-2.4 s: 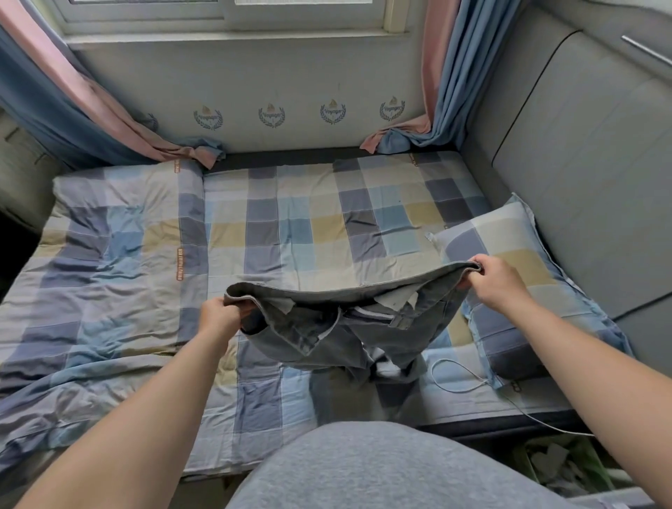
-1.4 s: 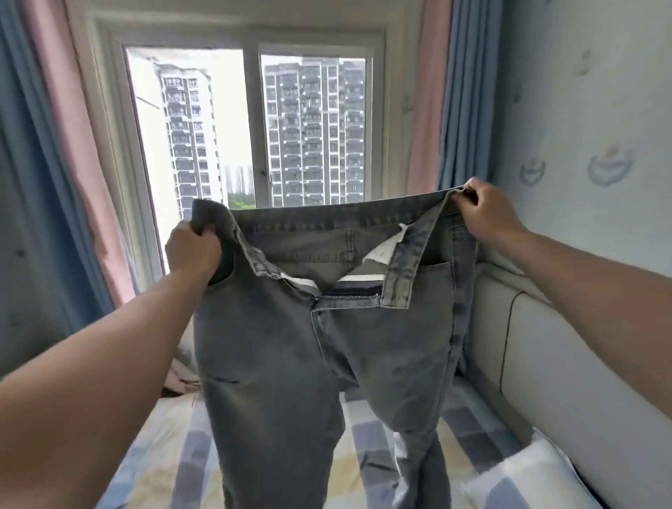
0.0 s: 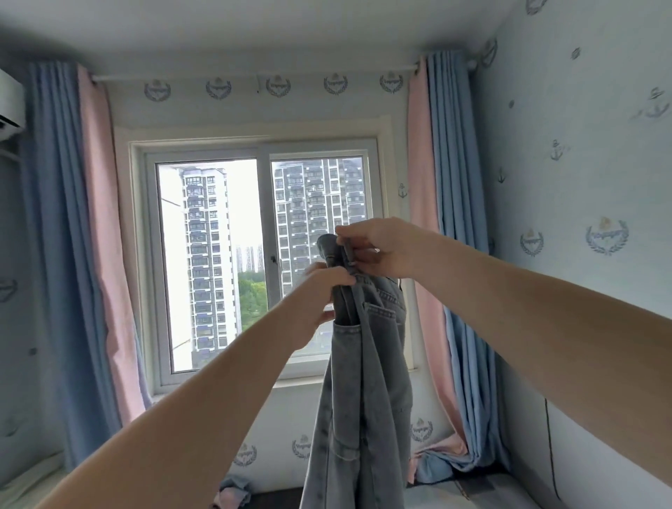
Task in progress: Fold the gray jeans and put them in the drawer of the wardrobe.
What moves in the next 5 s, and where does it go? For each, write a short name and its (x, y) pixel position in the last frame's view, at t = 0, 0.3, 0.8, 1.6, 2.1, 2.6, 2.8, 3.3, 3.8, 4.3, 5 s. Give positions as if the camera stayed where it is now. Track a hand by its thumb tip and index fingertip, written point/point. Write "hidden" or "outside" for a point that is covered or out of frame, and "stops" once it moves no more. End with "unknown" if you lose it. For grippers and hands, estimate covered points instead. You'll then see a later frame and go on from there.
gray jeans: (362, 388) (380, 394) (336, 383) (109, 368) outside outside outside outside outside outside outside
left hand: (355, 283)/(351, 277) (342, 279)/(338, 271) (249, 239)/(259, 236) outside outside unknown
right hand: (333, 235)/(338, 241) (328, 225)/(329, 233) (342, 272)/(338, 284) (121, 185)/(128, 203) outside outside outside outside outside outside outside

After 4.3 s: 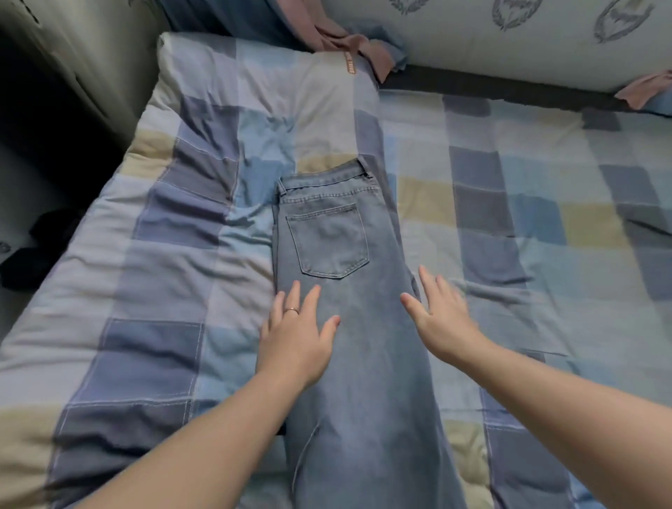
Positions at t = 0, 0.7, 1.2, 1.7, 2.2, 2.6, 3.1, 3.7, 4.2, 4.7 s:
gray jeans: (359, 367) (359, 367) (359, 367) (361, 430) (382, 483) (374, 479) outside outside outside outside
left hand: (333, 312)/(313, 280) outside outside outside outside unknown
right hand: (403, 293)/(421, 267) outside outside outside outside unknown

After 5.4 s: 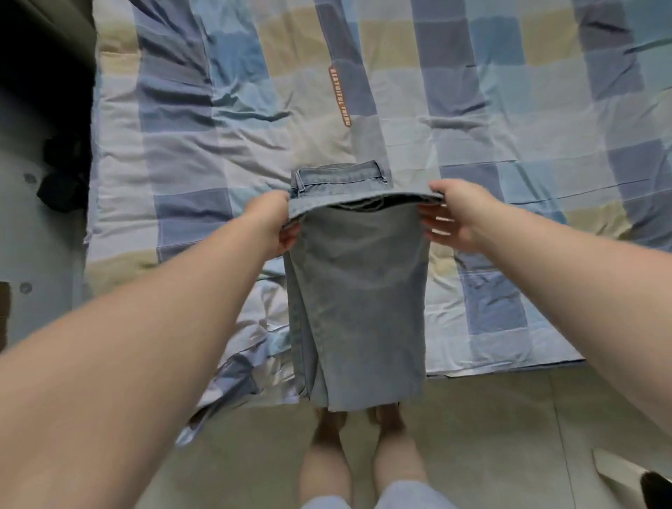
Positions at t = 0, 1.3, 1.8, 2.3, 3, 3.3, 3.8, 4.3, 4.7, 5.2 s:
gray jeans: (359, 289) (351, 271) (355, 277) (357, 272) (358, 212) (349, 222) (343, 222) (351, 225) (366, 267) (356, 384)
left hand: (290, 200)/(296, 202) (332, 382)/(303, 388) (337, 387)/(328, 384) (313, 352)/(315, 351) (297, 163)/(305, 162) (332, 204)/(320, 183) (331, 208)/(312, 181) (327, 211)/(285, 196) (335, 264)/(320, 261) (320, 366)/(304, 362)
right hand: (427, 188)/(424, 197) (406, 364)/(421, 362) (405, 381)/(404, 378) (439, 337)/(434, 336) (409, 151)/(401, 150) (360, 203)/(363, 184) (353, 208)/(371, 180) (377, 211)/(381, 210) (386, 240)/(388, 233) (392, 366)/(388, 373)

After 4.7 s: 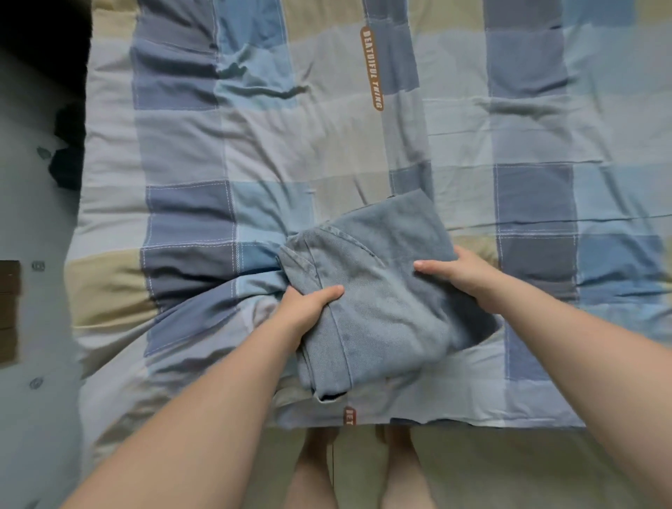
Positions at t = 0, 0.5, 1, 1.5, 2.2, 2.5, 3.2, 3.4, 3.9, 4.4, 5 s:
gray jeans: (383, 294) (351, 454) outside hidden hidden hidden hidden hidden outside outside outside
left hand: (343, 292)/(327, 283) (298, 448)/(287, 420) outside unknown
right hand: (412, 268)/(416, 256) (398, 455)/(393, 452) outside unknown

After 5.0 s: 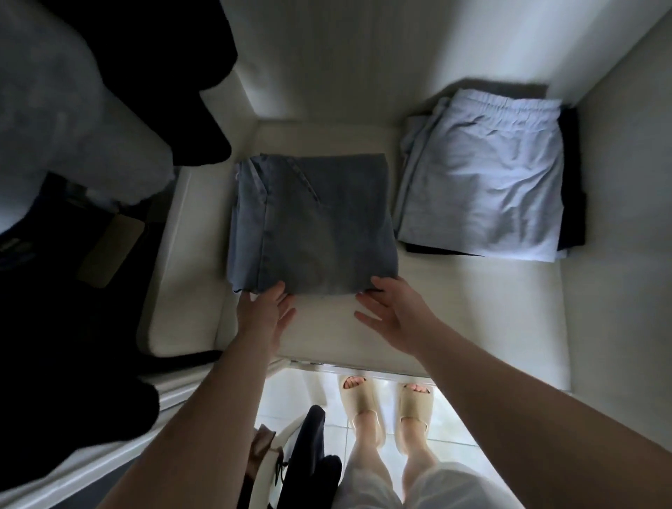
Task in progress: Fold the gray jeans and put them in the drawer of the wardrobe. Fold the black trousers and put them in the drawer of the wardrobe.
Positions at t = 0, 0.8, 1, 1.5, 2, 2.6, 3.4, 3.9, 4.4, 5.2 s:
gray jeans: (313, 225) (314, 174) (314, 174) (314, 174) (314, 174) (314, 174) (314, 174) (314, 174) hidden hidden
black trousers: (310, 467) (310, 467) (310, 467) (310, 467) (310, 467) (310, 467) outside outside outside hidden
left hand: (283, 287)/(265, 282) (315, 291)/(300, 281) (340, 326)/(327, 311) (403, 432)/(367, 372) outside outside unknown
right hand: (371, 283)/(370, 277) (385, 289)/(388, 280) (395, 331)/(398, 312) (436, 444)/(426, 373) outside outside outside unknown

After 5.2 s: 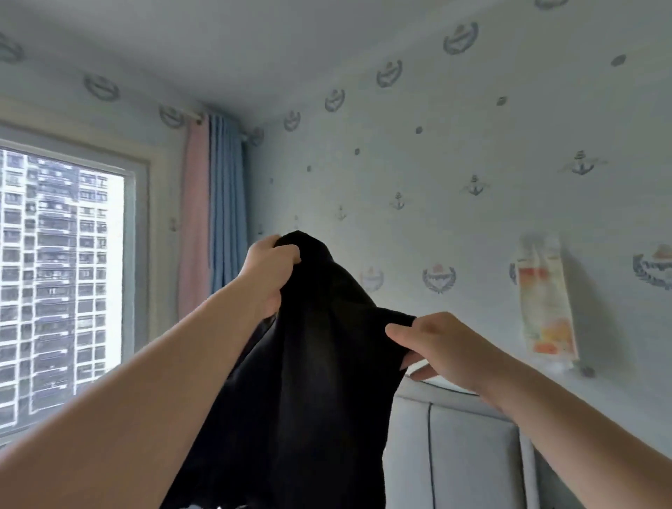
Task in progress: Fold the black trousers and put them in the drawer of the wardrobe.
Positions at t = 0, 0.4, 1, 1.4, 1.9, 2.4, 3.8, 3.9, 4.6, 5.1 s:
black trousers: (299, 399) outside outside outside outside outside outside outside outside outside
left hand: (296, 263)/(304, 251) (210, 348)/(224, 340) (129, 404)/(149, 389) (76, 426)/(96, 408) outside outside outside outside outside outside
right hand: (386, 331)/(411, 359) (277, 381)/(278, 384) (168, 468)/(146, 457) outside outside outside outside outside outside outside

